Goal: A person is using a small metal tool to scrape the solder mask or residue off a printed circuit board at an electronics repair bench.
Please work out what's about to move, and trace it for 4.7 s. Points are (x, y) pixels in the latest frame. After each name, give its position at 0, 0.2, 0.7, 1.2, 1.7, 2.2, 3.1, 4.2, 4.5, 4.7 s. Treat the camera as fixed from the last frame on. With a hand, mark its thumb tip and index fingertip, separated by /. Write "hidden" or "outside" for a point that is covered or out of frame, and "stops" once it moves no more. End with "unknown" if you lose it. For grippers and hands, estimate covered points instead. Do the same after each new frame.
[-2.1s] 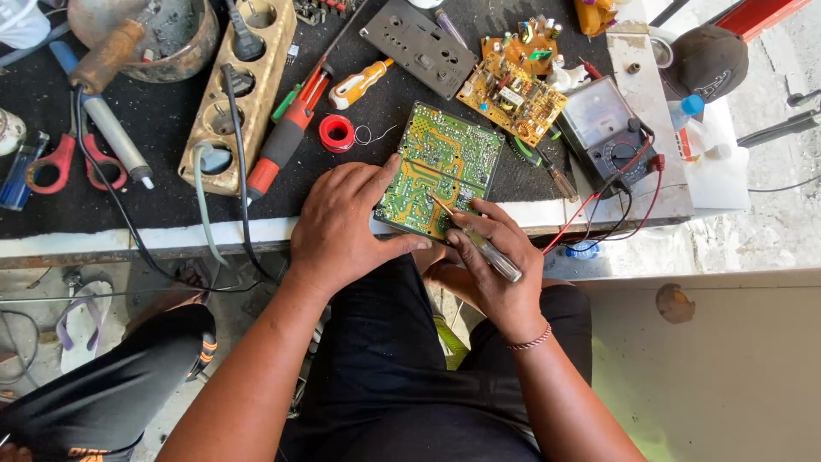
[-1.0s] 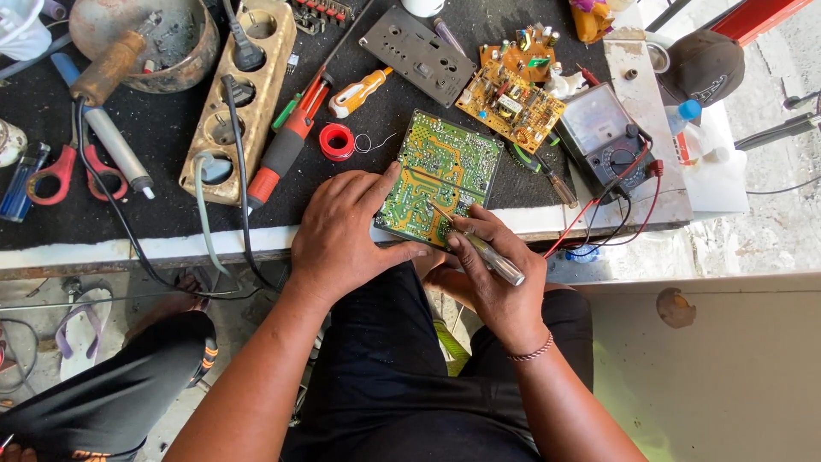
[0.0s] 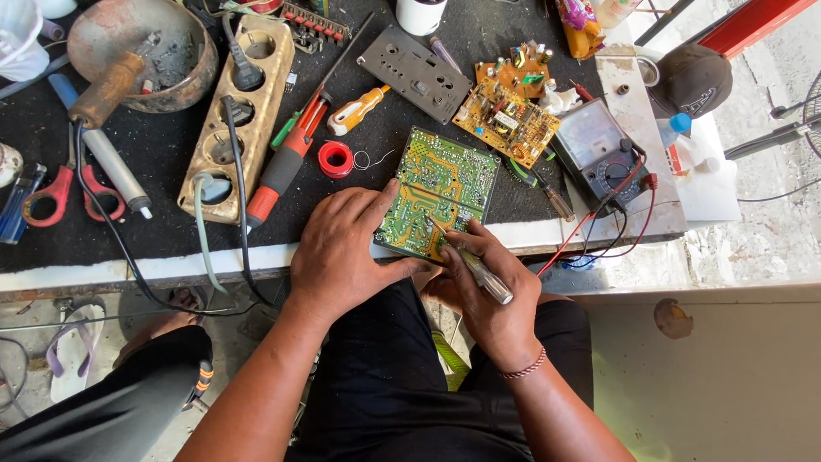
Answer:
right hand: (447, 254)/(451, 236) (448, 258)/(452, 242) (447, 258)/(451, 240) (452, 263)/(453, 247) (459, 264)/(458, 249) (459, 264)/(458, 249) (461, 263)/(461, 247) (461, 268)/(462, 253) (460, 268)/(461, 253) (456, 261)/(458, 245)

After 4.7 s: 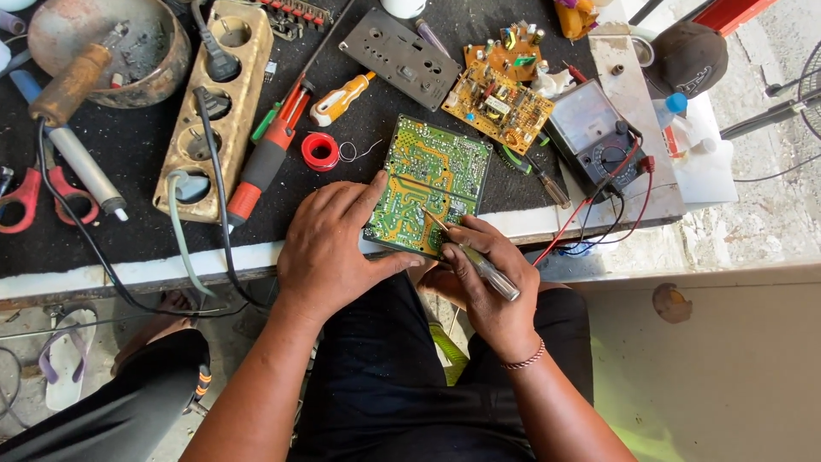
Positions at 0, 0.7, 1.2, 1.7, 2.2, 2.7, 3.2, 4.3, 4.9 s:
clear-handled small screwdriver: (480, 262) (487, 263) (487, 271) (487, 263) (486, 268) (482, 275) (477, 280) (483, 270) (479, 273)
right hand: (449, 254)/(451, 237) (455, 257)/(455, 245) (457, 267)/(456, 251) (454, 258)/(454, 246) (453, 266)/(452, 251) stops

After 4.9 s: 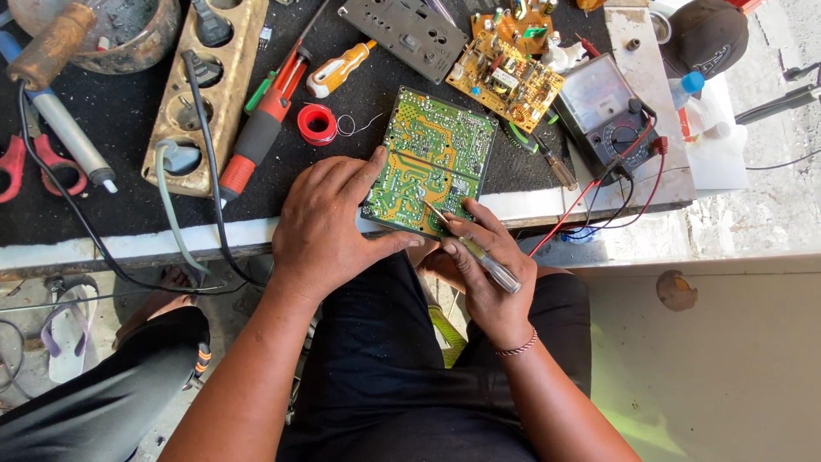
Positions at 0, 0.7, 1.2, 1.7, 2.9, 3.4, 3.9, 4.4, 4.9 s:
clear-handled small screwdriver: (480, 254) (481, 255) (484, 255) (483, 252) (521, 245) (543, 228) (557, 240) (517, 247) (488, 256)
left hand: (421, 239)/(384, 151) (421, 239)/(384, 150) (421, 239)/(384, 150) (420, 238)/(383, 151) (419, 241)/(381, 150) outside (541, 392)/(512, 438) (433, 246)/(397, 130) (435, 245)/(388, 129)
right hand: (448, 247)/(452, 226) (450, 250)/(453, 230) (451, 249)/(454, 230) (451, 247)/(454, 230) (491, 233)/(495, 214) (514, 214)/(521, 197) (519, 228)/(532, 213) (485, 236)/(485, 218) (458, 251)/(460, 228)

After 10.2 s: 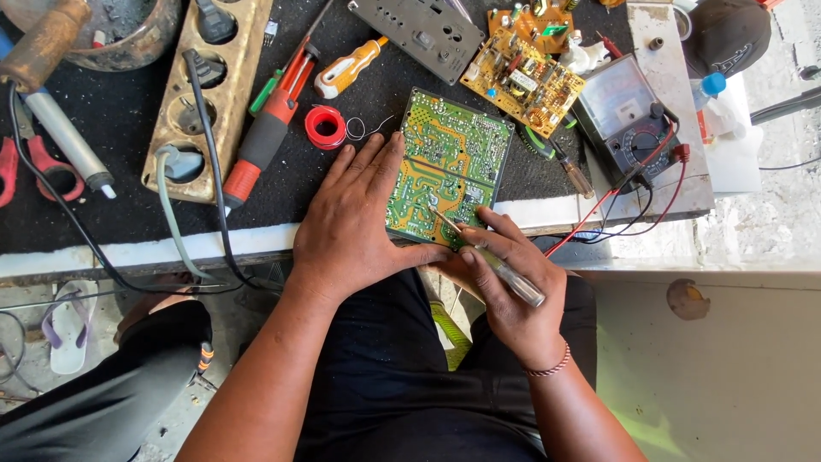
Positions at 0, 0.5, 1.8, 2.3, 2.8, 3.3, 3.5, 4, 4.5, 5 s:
clear-handled small screwdriver: (500, 267) (491, 273) (493, 273) (488, 278) (485, 280) (485, 279) (487, 279) (489, 277) (493, 276) (495, 272)

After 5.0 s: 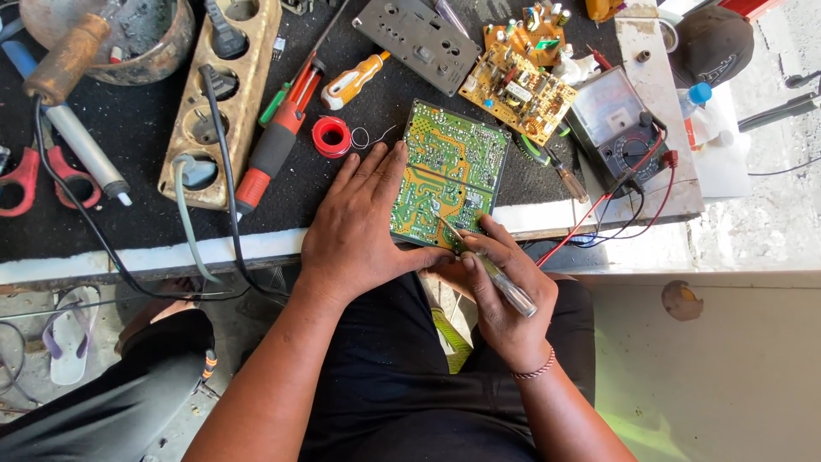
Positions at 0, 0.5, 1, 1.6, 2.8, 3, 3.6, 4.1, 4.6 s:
clear-handled small screwdriver: (495, 273) (495, 274) (494, 274) (497, 274) (526, 278) (518, 279) (499, 292) (498, 290) (506, 284)
right hand: (469, 260)/(468, 244) (468, 260)/(467, 244) (468, 259)/(466, 243) (470, 262)/(469, 244) (499, 265)/(510, 244) (491, 268)/(491, 252) (468, 280)/(472, 262) (468, 279)/(470, 261) (474, 273)/(476, 253)

